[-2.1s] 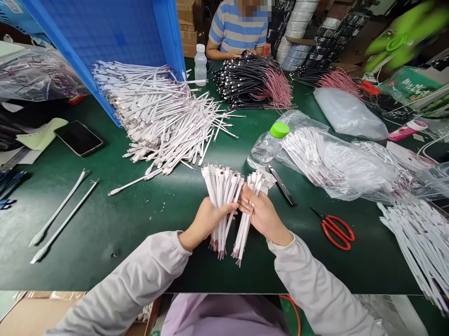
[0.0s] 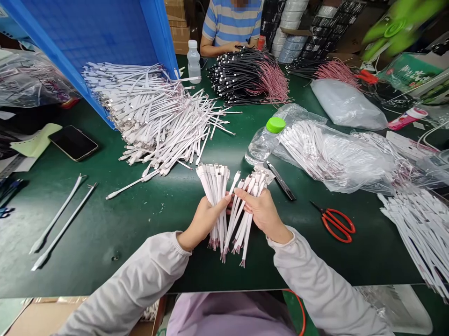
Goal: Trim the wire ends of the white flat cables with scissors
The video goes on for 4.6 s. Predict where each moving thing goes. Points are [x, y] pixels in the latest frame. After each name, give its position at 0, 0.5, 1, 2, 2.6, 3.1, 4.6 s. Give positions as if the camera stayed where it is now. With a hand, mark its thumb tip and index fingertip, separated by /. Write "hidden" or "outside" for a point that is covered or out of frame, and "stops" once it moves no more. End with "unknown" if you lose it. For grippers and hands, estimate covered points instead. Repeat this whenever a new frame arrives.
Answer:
right hand: [235, 190]/[244, 193] [239, 186]/[239, 184] [240, 184]/[237, 188] [236, 188]/[243, 193] [234, 192]/[233, 197] [243, 182]/[237, 185] [235, 190]/[241, 192]

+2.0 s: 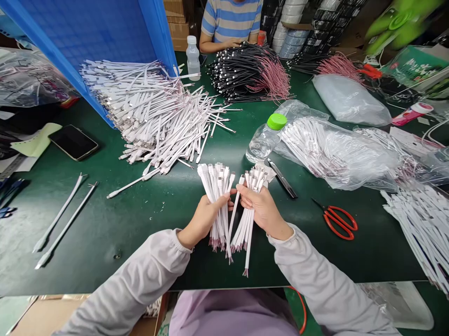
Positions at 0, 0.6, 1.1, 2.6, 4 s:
right hand: [237, 186]/[244, 191] [235, 190]/[233, 195] [243, 180]/[238, 183] [236, 188]/[242, 190] [234, 189]/[243, 191]

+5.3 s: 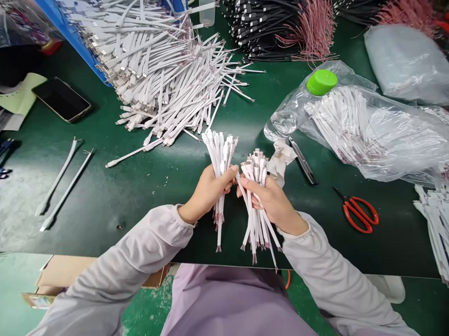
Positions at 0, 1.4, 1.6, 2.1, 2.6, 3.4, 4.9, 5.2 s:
large bundle of white flat cables: [220, 177] [225, 181] [224, 179] [220, 183] [226, 183] [231, 184] [231, 247] [226, 247]
white wiping cloth: [280, 161] [280, 161] [280, 161] [281, 165] [251, 200] [251, 207] [301, 163] [301, 163]
single white flat cable: hidden [251, 215] [273, 184] [267, 137] [264, 161] [263, 164] hidden outside
left hand: [243, 165]/[231, 178] [250, 162]/[243, 174] [247, 158]/[239, 176] [247, 166]/[246, 168] [251, 177]/[248, 184] [251, 183]/[248, 190] [254, 234]/[256, 228] [243, 242]/[247, 237]

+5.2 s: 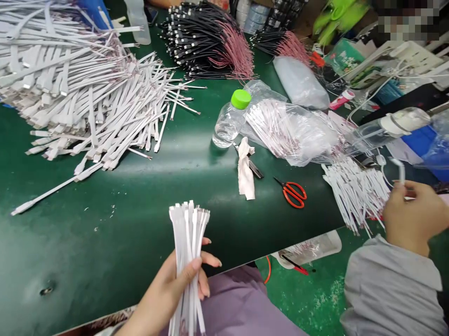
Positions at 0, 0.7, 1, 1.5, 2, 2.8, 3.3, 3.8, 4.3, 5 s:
large bundle of white flat cables: [188, 266] [187, 200] [188, 200] [191, 202] [192, 203] [174, 192] [178, 194] [179, 197] [175, 192] [175, 190]
small bundle of white flat cables: hidden hidden [205, 188] [208, 199] [209, 205] [214, 209] [230, 204] [227, 205] [227, 200] [196, 211]
left hand: [202, 254]/[210, 247] [206, 192]/[201, 189] [210, 194]/[203, 192] [210, 197]/[207, 198] [207, 196]/[205, 197] [194, 179]/[196, 184] [198, 198]/[193, 206] [198, 204]/[188, 213] [198, 193]/[194, 200] [194, 183]/[194, 177]
right hand: [394, 185]/[386, 178] [199, 179]/[199, 179] [205, 176]/[199, 177] [204, 179]/[211, 183] [203, 179]/[212, 184] [202, 180]/[204, 189] [204, 194]/[213, 208] [201, 201]/[217, 214] [203, 187]/[204, 197] [196, 184]/[205, 192]

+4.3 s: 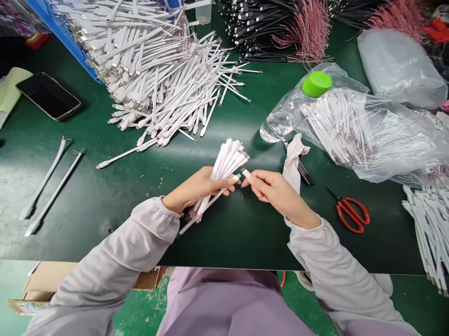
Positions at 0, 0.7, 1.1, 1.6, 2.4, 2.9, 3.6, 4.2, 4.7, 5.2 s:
small bundle of white flat cables: [270, 198] [235, 201] [237, 210] [237, 212] [250, 199] [254, 196] [245, 196] [245, 194] [251, 200] [251, 195]
left hand: [242, 183]/[235, 189] [238, 172]/[237, 166] [239, 175]/[238, 170] [240, 176]/[237, 174] [234, 170]/[233, 166] [239, 176]/[233, 180] [244, 180]/[237, 184] [239, 174]/[238, 175] [248, 186]/[236, 177] [240, 174]/[238, 177]
right hand: [246, 178]/[243, 189] [241, 173]/[248, 184] [237, 179]/[244, 188] [235, 181]/[243, 189] [247, 168]/[248, 177] [255, 164]/[252, 169] [248, 172]/[252, 176] [252, 165]/[249, 173] [247, 169]/[235, 168] [250, 168]/[251, 178]

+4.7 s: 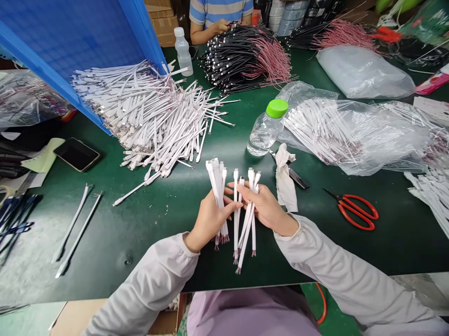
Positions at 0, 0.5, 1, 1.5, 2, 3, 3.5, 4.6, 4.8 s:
large bundle of white flat cables: [220, 200] [220, 203] [221, 204] [224, 204] [221, 205] [226, 211] [224, 207] [216, 202] [216, 202]
small bundle of white flat cables: [248, 214] [247, 209] [251, 211] [252, 211] [251, 208] [251, 211] [251, 211] [272, 206] [270, 205]
left hand: [242, 201]/[232, 194] [233, 191]/[233, 193] [236, 192]/[235, 193] [236, 196]/[233, 198] [236, 194]/[231, 200] [241, 199]/[238, 206] [236, 195]/[235, 199] [240, 197]/[234, 206] [240, 197]/[234, 205]
right hand: [237, 186]/[229, 186] [240, 184]/[245, 193] [238, 186]/[237, 189] [241, 183]/[241, 189] [242, 182]/[249, 187] [238, 188]/[241, 188] [239, 187]/[243, 189] [244, 188]/[254, 194] [244, 188]/[252, 194]

